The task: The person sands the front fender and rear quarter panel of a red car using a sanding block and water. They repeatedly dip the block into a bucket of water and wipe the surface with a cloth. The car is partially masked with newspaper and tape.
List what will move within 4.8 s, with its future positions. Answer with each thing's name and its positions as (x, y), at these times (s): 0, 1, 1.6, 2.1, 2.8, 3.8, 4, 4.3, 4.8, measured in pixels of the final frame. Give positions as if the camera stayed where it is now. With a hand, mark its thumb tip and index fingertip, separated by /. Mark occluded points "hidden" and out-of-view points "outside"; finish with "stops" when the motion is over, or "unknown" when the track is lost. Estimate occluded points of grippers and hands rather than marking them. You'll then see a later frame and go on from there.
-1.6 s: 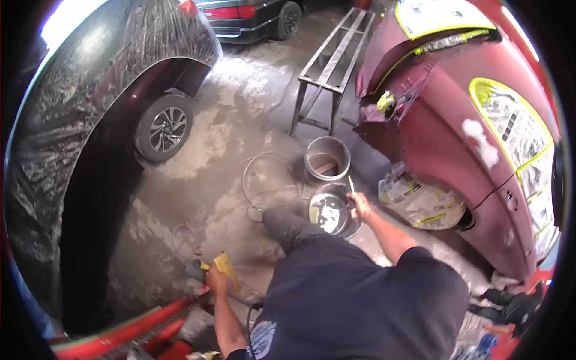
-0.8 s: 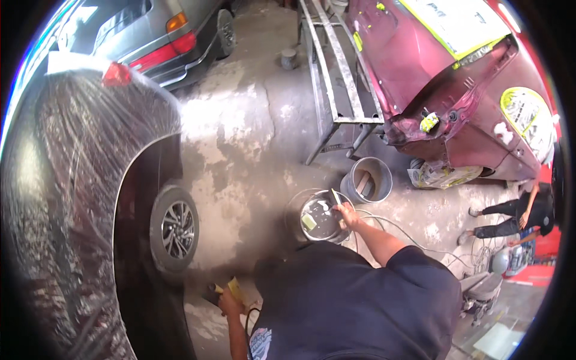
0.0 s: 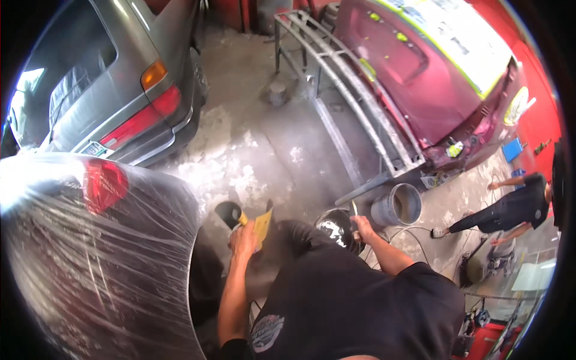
black plastic bucket: (338, 231) (261, 81) (242, 30) (257, 21) (294, 15) (323, 49) stops
white and black sanding block: (355, 211) (271, 63) (244, 11) (257, 7) (302, 4) (329, 42) (325, 36) (319, 30) (320, 28)
yellow sandpaper sheets: (251, 224) (218, 66) (206, 37) (214, 37) (249, 12) (297, 6) outside outside outside
purple cloth: hidden hidden hidden hidden hidden (294, 4) outside outside outside
left hand: (254, 233)/(254, 228) (217, 68)/(216, 67) (204, 37)/(203, 37) (212, 36)/(210, 35) (246, 11)/(247, 10) (296, 4)/(295, 4) outside outside outside
right hand: (355, 217)/(355, 219) (268, 61)/(273, 67) (241, 10)/(245, 16) (255, 5)/(259, 11) (298, 1)/(300, 8) (328, 38)/(328, 45) (324, 33)/(324, 39) (317, 29)/(318, 32) (315, 26)/(319, 31)

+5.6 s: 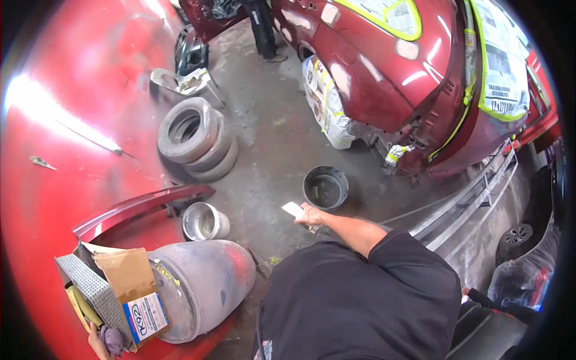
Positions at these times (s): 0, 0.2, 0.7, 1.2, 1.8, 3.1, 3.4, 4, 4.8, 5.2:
white and black sanding block: (297, 212) (309, 207) (305, 180) (295, 187) (299, 153) (286, 186) (297, 198) (302, 175) (319, 208) (320, 176)
yellow sandpaper sheets: (83, 308) (85, 309) (98, 323) hidden hidden hidden hidden hidden hidden hidden
purple cloth: (112, 340) (113, 339) (165, 297) (278, 213) (291, 171) (338, 199) (335, 199) (330, 197) (325, 194) (333, 176)
left hand: (89, 324)/(94, 321) (92, 325)/(97, 330) (139, 258)/(138, 254) (279, 199)/(283, 183) (294, 157)/(294, 128) (284, 180)/(285, 184) (296, 194)/(296, 199) (305, 173)/(301, 173) (320, 198)/(321, 201) (317, 171)/(323, 174)
right hand: (294, 222)/(301, 208) (303, 217)/(312, 205) (312, 176)/(304, 181) (305, 173)/(281, 188) (307, 138)/(289, 140) (335, 194)/(334, 196) (330, 203)/(332, 200) (325, 204)/(328, 201) (326, 193)/(327, 192) (336, 174)/(336, 173)

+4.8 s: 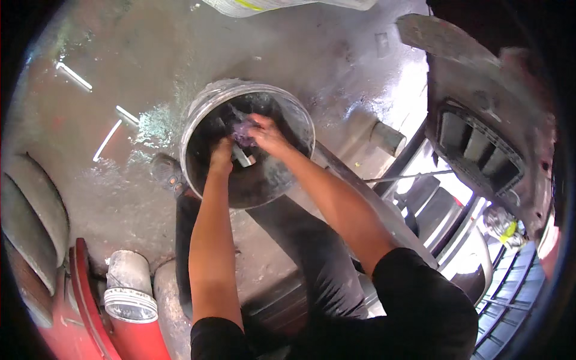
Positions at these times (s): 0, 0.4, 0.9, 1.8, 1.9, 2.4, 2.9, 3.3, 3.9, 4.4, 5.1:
white and black sanding block: (239, 153) (252, 178) (348, 314) outside outside hidden hidden hidden hidden hidden outside
purple cloth: (245, 132) (297, 166) (384, 328) hidden hidden hidden hidden hidden hidden hidden hidden
left hand: (232, 134)/(232, 132) (236, 171)/(253, 153) (336, 331)/(343, 288) outside outside unknown
right hand: (247, 131)/(244, 120) (310, 165)/(297, 144) (376, 347)/(383, 314) unknown

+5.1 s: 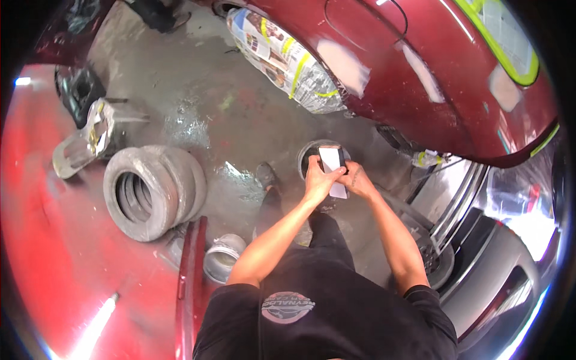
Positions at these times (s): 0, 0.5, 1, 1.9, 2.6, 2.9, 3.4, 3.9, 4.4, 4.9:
black plastic bucket: (322, 168) (322, 168) (322, 168) (301, 150) (292, 146) stops
white and black sanding block: (334, 170) (330, 185) (319, 178) (315, 156) (283, 136) (283, 132) (290, 143) (309, 130) (339, 111) (351, 91)
left hand: (340, 168)/(322, 156) (272, 241)/(277, 234) (268, 214)/(269, 203) (286, 136)/(289, 124) (276, 121)/(288, 126) (276, 121)/(286, 123) (291, 133)/(289, 135) (284, 144)/(286, 141) (285, 136)/(291, 134) (291, 135)/(295, 132)
right hand: (333, 177)/(337, 170) (328, 187)/(328, 188) (319, 178)/(319, 177) (314, 157)/(319, 154) (283, 137)/(281, 133) (282, 134)/(294, 121) (288, 138)/(291, 136) (286, 142)/(297, 139) (332, 115)/(336, 106) (346, 87)/(342, 80)

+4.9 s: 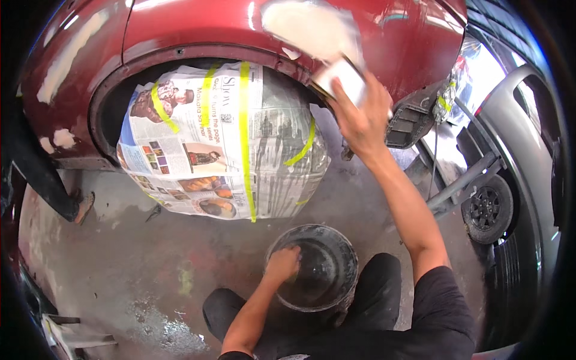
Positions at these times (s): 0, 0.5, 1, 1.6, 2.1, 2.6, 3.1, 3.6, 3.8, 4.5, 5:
white and black sanding block: (347, 85) (316, 57) (315, 65) (338, 76) (308, 52) (300, 45) (341, 83) (358, 102) (301, 51) (358, 97) (330, 86)
right hand: (331, 97)/(328, 74) (308, 71)/(287, 50) (309, 80)/(293, 60) (318, 82)/(307, 62) (292, 66)/(277, 43) (291, 65)/(271, 43) (326, 90)/(316, 71) (337, 103)/(331, 82) (295, 69)/(275, 45) (334, 99)/(330, 76) (315, 98)/(309, 76)

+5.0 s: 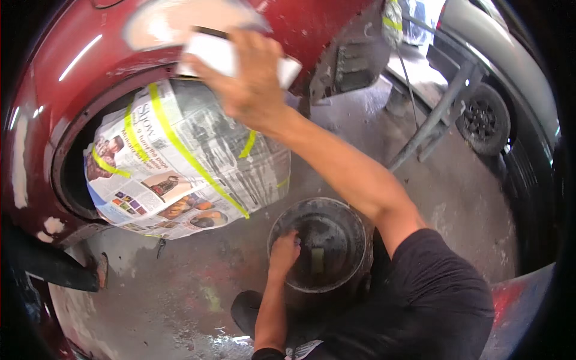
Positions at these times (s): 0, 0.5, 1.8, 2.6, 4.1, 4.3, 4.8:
white and black sanding block: (236, 61) (244, 55) (159, 52) (139, 53) (243, 53) (138, 54) (182, 47)
right hand: (228, 81)/(205, 64) (243, 78)/(218, 62) (166, 67)/(128, 68) (152, 70)/(111, 76) (226, 69)/(194, 56) (142, 72)/(110, 73) (183, 66)/(144, 62)

